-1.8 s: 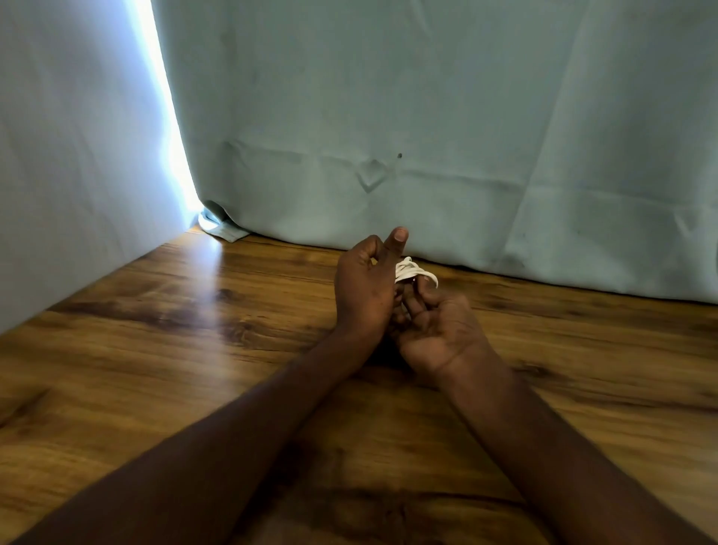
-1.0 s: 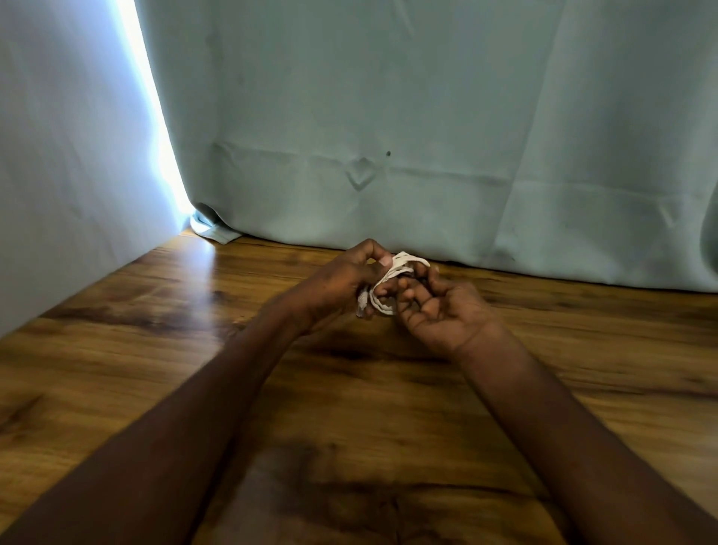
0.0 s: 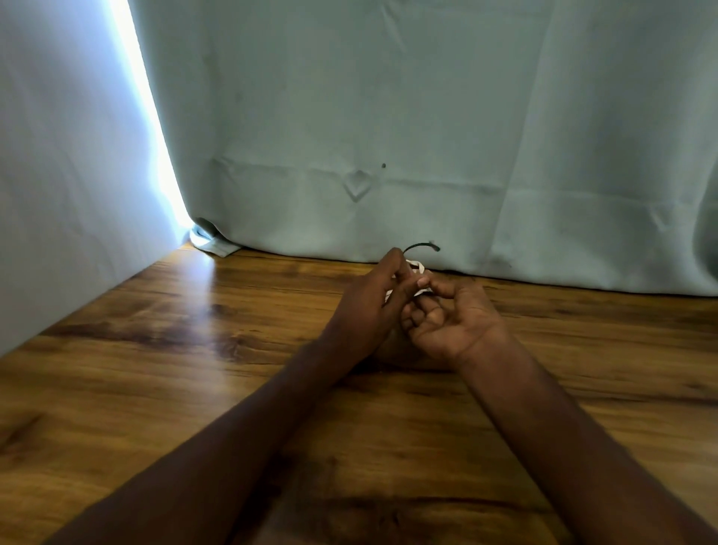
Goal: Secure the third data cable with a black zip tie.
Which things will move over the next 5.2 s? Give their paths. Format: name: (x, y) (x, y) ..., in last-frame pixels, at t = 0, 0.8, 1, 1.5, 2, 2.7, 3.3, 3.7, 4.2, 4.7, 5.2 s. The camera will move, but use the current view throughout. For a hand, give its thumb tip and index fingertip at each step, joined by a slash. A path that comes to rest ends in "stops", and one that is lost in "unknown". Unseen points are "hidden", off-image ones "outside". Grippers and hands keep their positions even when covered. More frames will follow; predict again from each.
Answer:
coiled white data cable: (411, 278) (399, 281) (389, 285) (360, 289) (368, 292) (366, 294) (380, 282) (377, 289) (402, 306) (399, 304) (395, 306)
black zip tie: (413, 247) (384, 243) (366, 249) (331, 245) (365, 285) (362, 289) (380, 275) (380, 282) (411, 290) (411, 287) (414, 311)
left hand: (419, 278)/(404, 282) (384, 255)/(390, 268) (369, 251)/(375, 265) (343, 247)/(348, 268) (348, 249)/(350, 267) (357, 253)/(353, 277) (356, 249)/(363, 271) (364, 253)/(356, 266) (403, 278)/(417, 277) (401, 273)/(392, 277) (392, 255)/(404, 262)
right hand: (417, 285)/(406, 269) (408, 268)/(399, 270) (399, 280)/(396, 277) (375, 291)/(360, 265) (395, 284)/(376, 259) (388, 304)/(370, 300) (403, 276)/(409, 284) (398, 261)/(397, 258) (419, 247)/(413, 250) (425, 255)/(430, 258) (401, 261)/(410, 271)

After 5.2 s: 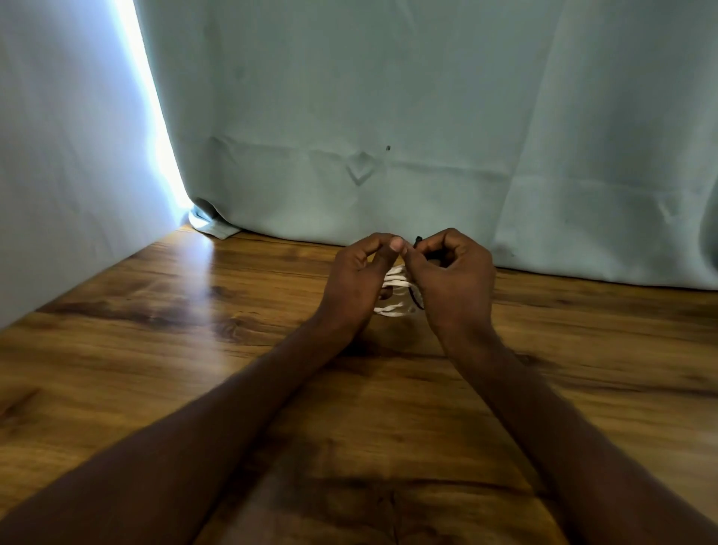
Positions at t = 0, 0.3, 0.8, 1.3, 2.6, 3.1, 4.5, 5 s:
black zip tie: (415, 297) (416, 305) (404, 306) (407, 311) (406, 324) (446, 258) (392, 263) (393, 265)
left hand: (395, 239)/(407, 247) (391, 241)/(399, 258) (400, 250)/(401, 270) (400, 253)/(402, 270) (411, 265)/(413, 270) (404, 262)/(401, 271) (378, 229)/(383, 248) (393, 237)/(388, 246)
right hand: (404, 246)/(413, 256) (421, 240)/(417, 242) (421, 240)/(416, 237) (417, 247)/(411, 243) (416, 255)/(404, 267) (517, 191)/(534, 191) (406, 268)/(400, 270) (404, 269)/(398, 273)

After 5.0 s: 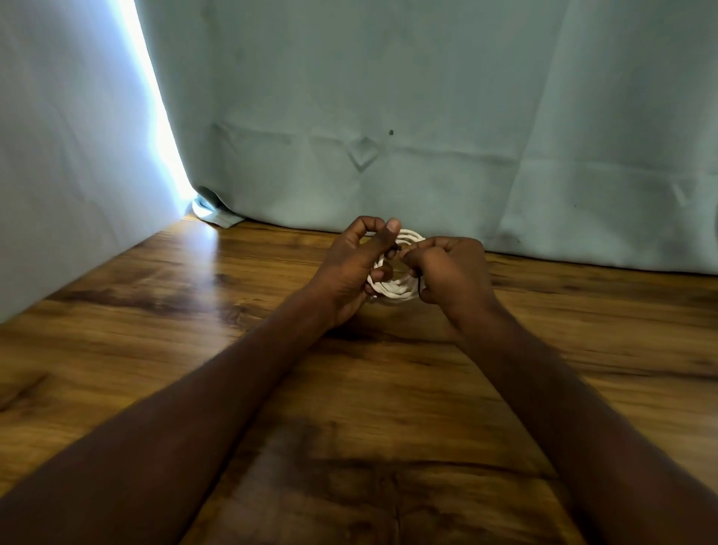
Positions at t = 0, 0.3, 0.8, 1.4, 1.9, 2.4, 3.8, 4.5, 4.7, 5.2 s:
coiled white data cable: (396, 266) (397, 273) (393, 268) (393, 255) (396, 276) (418, 290) (391, 270) (403, 289) (408, 284) (394, 275)
black zip tie: (396, 251) (394, 258) (402, 242) (394, 237) (400, 249) (431, 261) (388, 240) (414, 264) (416, 257) (393, 258)
left hand: (396, 222)/(391, 231) (394, 223)/(389, 240) (395, 225)/(382, 235) (381, 230)/(386, 225) (385, 246)/(397, 244) (424, 271)/(428, 242) (383, 246)/(392, 235) (413, 272)/(421, 248) (412, 262)/(422, 249) (397, 250)/(392, 255)
right hand: (407, 255)/(401, 258) (403, 263)/(403, 271) (409, 245)/(409, 252) (406, 259)/(398, 262) (419, 237)/(414, 244) (443, 246)/(436, 248) (393, 264)/(390, 265) (448, 247)/(422, 246) (420, 269)/(414, 269) (408, 236)/(403, 243)

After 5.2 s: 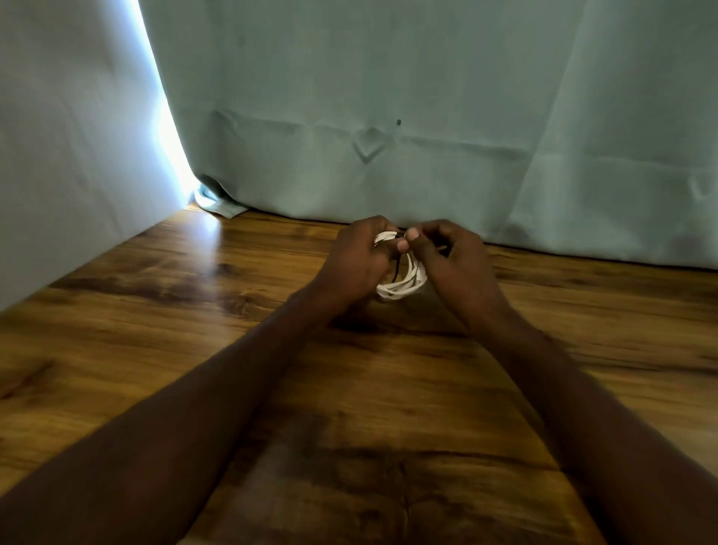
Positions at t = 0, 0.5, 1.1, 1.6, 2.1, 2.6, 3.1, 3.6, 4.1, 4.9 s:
coiled white data cable: (401, 267) (398, 268) (390, 266) (383, 271) (403, 278) (416, 284) (410, 276) (408, 282) (417, 285) (423, 278)
black zip tie: (399, 249) (409, 241) (382, 247) (376, 250) (413, 228) (424, 257) (419, 250) (418, 259) (423, 259) (424, 250)
left hand: (404, 241)/(399, 247) (403, 242)/(412, 233) (384, 239)/(398, 233) (379, 248)/(392, 250) (408, 244)/(409, 251) (421, 265)/(413, 228) (414, 253)/(408, 238) (403, 248)/(412, 251) (414, 253)/(419, 254) (410, 249)/(431, 239)
right hand: (416, 228)/(410, 235) (417, 242)/(412, 228) (398, 265)/(392, 238) (407, 260)/(387, 243) (412, 241)/(410, 232) (424, 236)/(424, 226) (420, 239)/(414, 238) (427, 248)/(421, 244) (434, 240)/(432, 237) (429, 249)/(428, 238)

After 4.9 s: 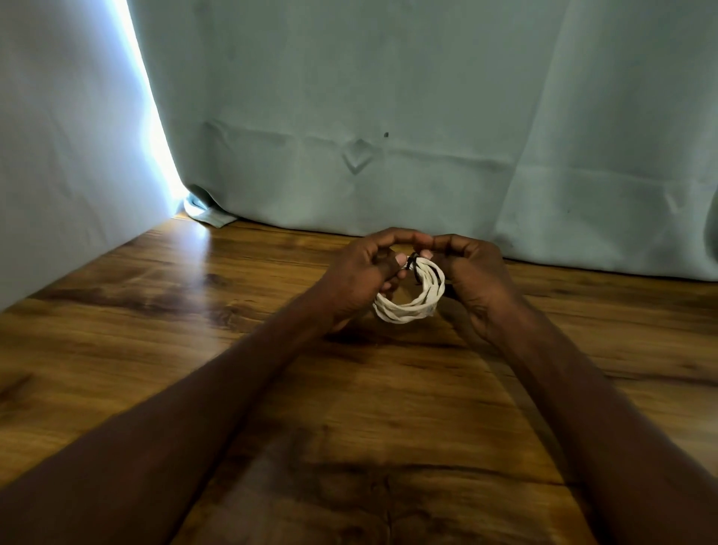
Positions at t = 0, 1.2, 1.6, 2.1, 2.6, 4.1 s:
coiled white data cable: (411, 289) (379, 294) (379, 282) (389, 280) (401, 284) (402, 282)
black zip tie: (412, 261) (379, 269) (380, 255) (388, 260) (399, 263) (396, 256)
left hand: (398, 260)/(418, 250) (382, 263)/(383, 265) (377, 250)/(385, 250) (377, 243)/(375, 248) (384, 243)/(391, 247) (382, 243)/(389, 243)
right hand: (417, 260)/(415, 249) (382, 275)/(380, 263) (385, 262)/(384, 255) (412, 239)/(424, 230) (422, 250)/(413, 242) (415, 252)/(416, 249)

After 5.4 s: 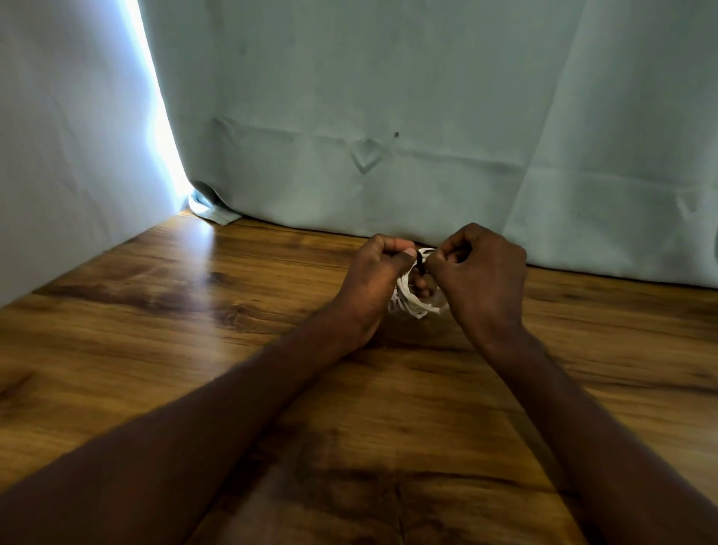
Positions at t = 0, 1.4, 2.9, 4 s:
right hand: (438, 251)/(441, 250) (424, 259)/(413, 233) (428, 260)/(430, 262) (417, 267)/(411, 252)

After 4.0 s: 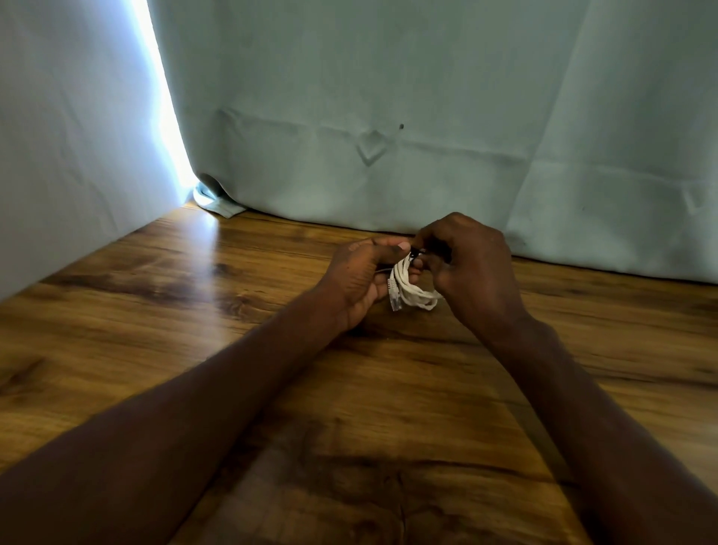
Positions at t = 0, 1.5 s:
coiled white data cable: (412, 283) (425, 263)
black zip tie: (414, 254) (418, 237)
left hand: (407, 253)/(412, 249) (413, 243)/(415, 227)
right hand: (421, 260)/(415, 244) (445, 222)/(432, 224)

